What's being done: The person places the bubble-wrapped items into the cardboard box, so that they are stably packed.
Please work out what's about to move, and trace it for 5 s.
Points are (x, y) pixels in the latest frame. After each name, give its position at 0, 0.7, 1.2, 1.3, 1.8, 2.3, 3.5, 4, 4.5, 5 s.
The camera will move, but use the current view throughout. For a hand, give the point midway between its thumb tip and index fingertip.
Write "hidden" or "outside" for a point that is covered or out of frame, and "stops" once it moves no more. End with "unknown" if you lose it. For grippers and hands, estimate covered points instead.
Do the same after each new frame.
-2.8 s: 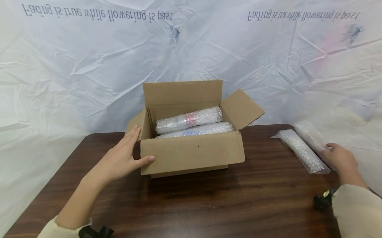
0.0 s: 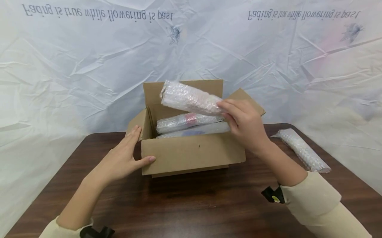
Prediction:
bubble-wrapped pinkish item: (195, 100) (188, 126) (190, 126) stops
bubble-wrapped white item: (304, 150) (304, 150) (304, 150) (304, 150) (304, 150) (304, 150) (304, 150) (301, 143) (299, 135) (296, 127)
right hand: (222, 108) (205, 126) (205, 131) (205, 131) (218, 122) (282, 101) (311, 139) unknown

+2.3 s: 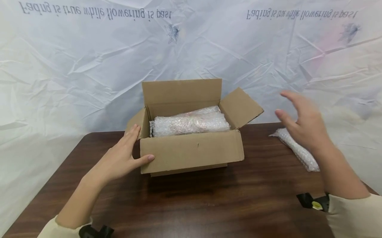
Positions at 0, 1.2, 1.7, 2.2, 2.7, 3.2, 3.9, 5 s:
bubble-wrapped white item: (301, 149) (301, 149) (299, 142) (297, 134) (294, 126) (288, 110) (265, 87) (200, 97)
right hand: (281, 100) (309, 138) unknown

